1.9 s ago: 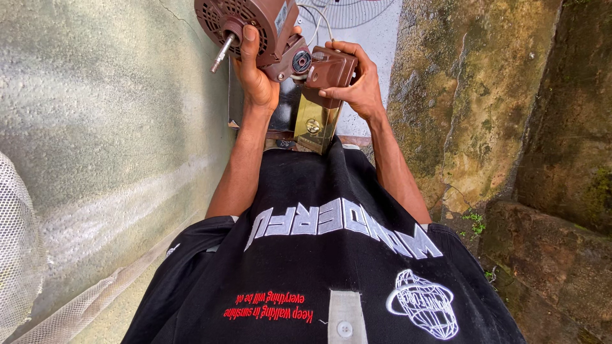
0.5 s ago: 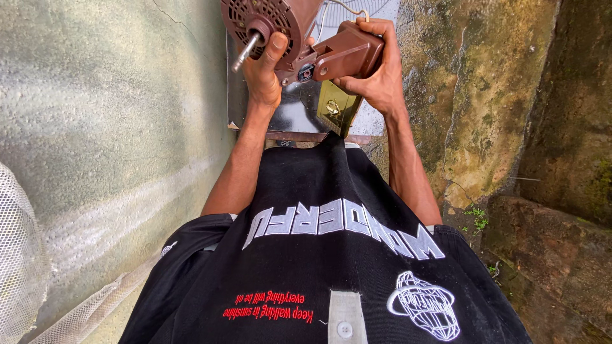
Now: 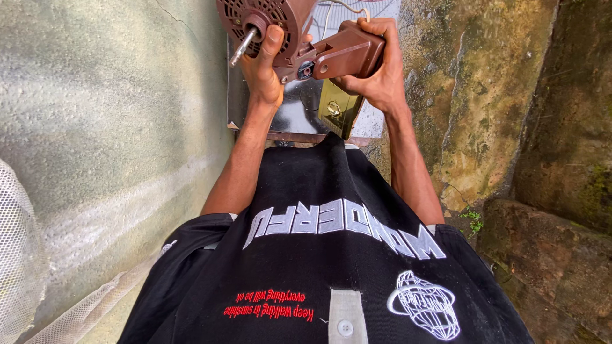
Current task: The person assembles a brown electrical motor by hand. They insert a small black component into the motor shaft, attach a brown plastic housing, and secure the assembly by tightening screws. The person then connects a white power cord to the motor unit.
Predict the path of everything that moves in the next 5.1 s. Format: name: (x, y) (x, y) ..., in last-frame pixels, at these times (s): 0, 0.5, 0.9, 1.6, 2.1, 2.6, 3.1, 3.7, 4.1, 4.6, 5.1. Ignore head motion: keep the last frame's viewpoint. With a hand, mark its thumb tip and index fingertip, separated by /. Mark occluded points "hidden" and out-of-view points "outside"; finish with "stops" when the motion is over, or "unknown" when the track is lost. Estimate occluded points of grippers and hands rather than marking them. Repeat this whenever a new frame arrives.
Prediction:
left hand: (276, 37)/(281, 19) (278, 32)/(283, 18) (276, 38)/(285, 25) (282, 61)/(286, 40) (278, 46)/(284, 33) (268, 35)/(271, 15) (269, 42)/(262, 17) (260, 50)/(271, 27) (263, 41)/(280, 27) (239, 30)/(276, 17) (288, 55)/(287, 29)
right hand: (339, 77)/(363, 28) (344, 77)/(363, 32) (347, 71)/(368, 26) (323, 73)/(349, 13) (319, 83)/(336, 21) (296, 82)/(320, 30) (303, 85)/(318, 36) (316, 79)/(322, 34) (316, 81)/(320, 35) (315, 80)/(324, 38) (302, 75)/(326, 28)

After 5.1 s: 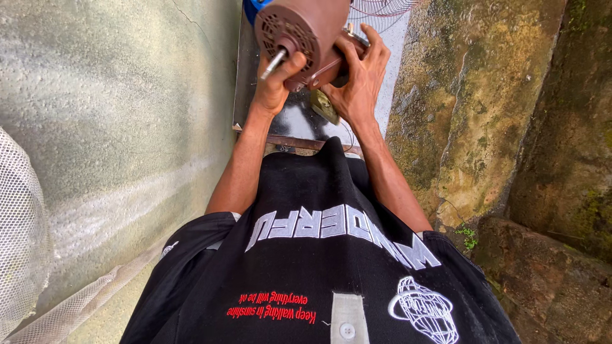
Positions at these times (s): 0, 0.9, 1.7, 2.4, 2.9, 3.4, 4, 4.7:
brown fan motor with hinged bracket and gold base: (308, 46) (313, 50) (315, 61) (313, 48) (303, 42) (313, 60) (314, 64) (313, 66)
left hand: (299, 62)/(299, 38) (312, 82)/(304, 50) (323, 115)/(316, 80) (328, 80)/(318, 70) (323, 78)/(314, 65) (326, 80)/(317, 68) (320, 78)/(314, 74) (319, 75)/(319, 74)
right hand: (309, 83)/(336, 39) (310, 79)/(318, 57) (309, 86)/(324, 62) (315, 75)/(324, 53) (325, 79)/(332, 45) (345, 58)/(357, 26) (379, 21)/outside (387, 24)/(388, 18)

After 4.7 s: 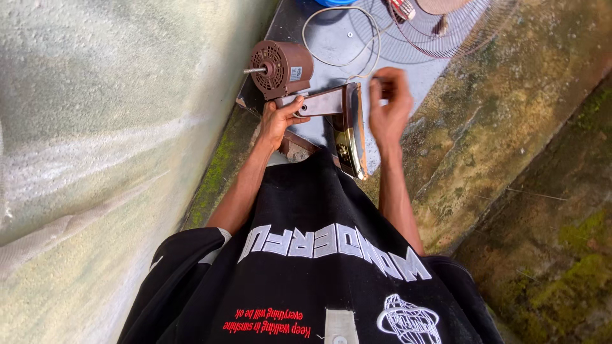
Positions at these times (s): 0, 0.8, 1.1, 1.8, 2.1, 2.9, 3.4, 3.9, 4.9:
brown fan motor with hinged bracket and gold base: (298, 88) (292, 82) (293, 81) (297, 76) (290, 71) (294, 85) (296, 92) stops
small metal bolt: (377, 78) (308, 110) (310, 109) (309, 100) hidden hidden hidden hidden hidden
left hand: (301, 100)/(302, 97) (307, 98)/(304, 99) (310, 97)/(305, 100) (311, 92)/(293, 102) (307, 89)/(289, 97) (286, 100)/(276, 101) (293, 115)/(299, 111) stops
right hand: (374, 82)/(377, 77) (313, 115)/(314, 110) (309, 112)/(314, 108) (310, 105)/(312, 103) (288, 122)/(312, 93) (300, 111)/(312, 96) (308, 116)/(307, 104) (310, 112)/(313, 107) (309, 111)/(309, 108)

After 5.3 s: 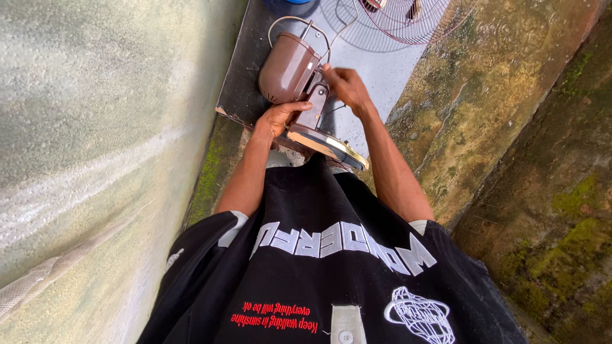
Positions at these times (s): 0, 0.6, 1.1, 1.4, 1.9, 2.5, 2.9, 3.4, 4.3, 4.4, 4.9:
brown fan motor with hinged bracket and gold base: (298, 84) (299, 83) (301, 84) (300, 86) (302, 85) (302, 87) (303, 87) (303, 82) (306, 71) stops
small metal locking fastener: hidden (315, 23) (325, 86) (323, 88) (326, 88) (324, 96) (326, 95) (329, 89) (328, 85) (327, 85) hidden
left hand: (307, 106)/(311, 99) (308, 105)/(311, 98) (315, 106)/(317, 105) (315, 107)/(318, 105) (315, 107)/(317, 106) (312, 110)/(312, 102) (314, 110)/(313, 100) (292, 104)/(272, 96) (319, 98)/(311, 80) stops
right hand: (324, 70)/(325, 78) (320, 30)/(321, 27) (332, 87)/(331, 86) (328, 92)/(329, 91) (332, 92)/(333, 89) (327, 101)/(325, 97) (324, 103)/(325, 97) (325, 97)/(327, 87) (330, 88)/(328, 80) (330, 83)/(327, 80) (328, 78)/(322, 90)

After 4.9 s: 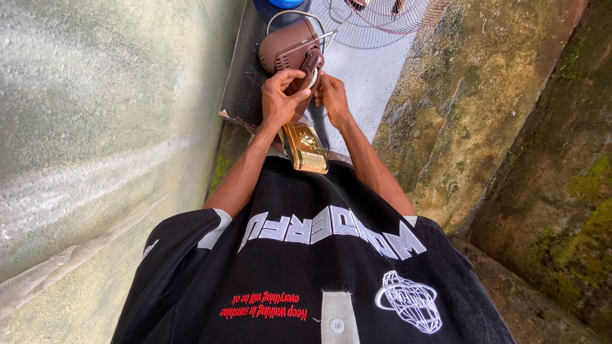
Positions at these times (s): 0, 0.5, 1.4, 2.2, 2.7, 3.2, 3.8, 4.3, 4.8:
brown fan motor with hinged bracket and gold base: (298, 67) (298, 65) (297, 64) (299, 64) (299, 64) (301, 66) (301, 66) (302, 62) (299, 91)
left hand: (309, 90)/(302, 74) (310, 88)/(303, 73) (309, 88)/(302, 71) (309, 90)/(302, 74) (310, 92)/(304, 75) (310, 94)/(304, 77) (311, 93)/(303, 77) (311, 87)/(304, 70) (307, 112)/(302, 95)
right hand: (321, 73)/(316, 85) (322, 71)/(316, 82) (325, 76)/(323, 78) (322, 75)/(315, 82) (322, 73)/(316, 87) (323, 77)/(320, 94) (324, 77)/(317, 85) (323, 78)/(316, 87) (322, 102)/(316, 102)

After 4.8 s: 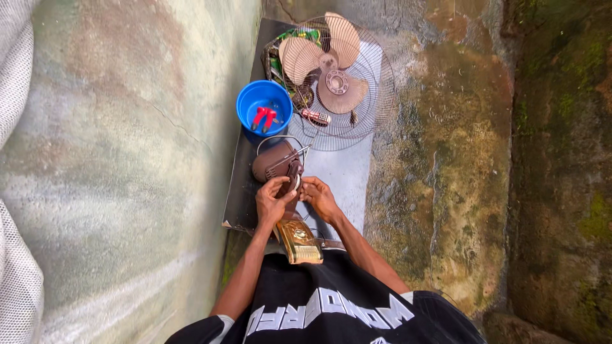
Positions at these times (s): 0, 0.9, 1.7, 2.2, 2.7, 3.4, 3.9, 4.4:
brown fan motor with hinged bracket and gold base: (285, 176) (286, 162) (284, 161) (286, 164) (296, 143) stops
left hand: (295, 191)/(288, 178) (299, 180)/(289, 167) (292, 179)/(283, 167) (293, 189)/(285, 174) (295, 182)/(276, 156) (305, 184)/(280, 150) (311, 182)/(288, 153) (304, 181)/(292, 152)
right hand: (307, 180)/(302, 181) (307, 163)/(309, 174) (303, 158)/(303, 177) (299, 150)/(292, 159) (308, 155)/(307, 139) (300, 159)/(312, 137) (299, 155)/(310, 137) (303, 145)/(297, 137)

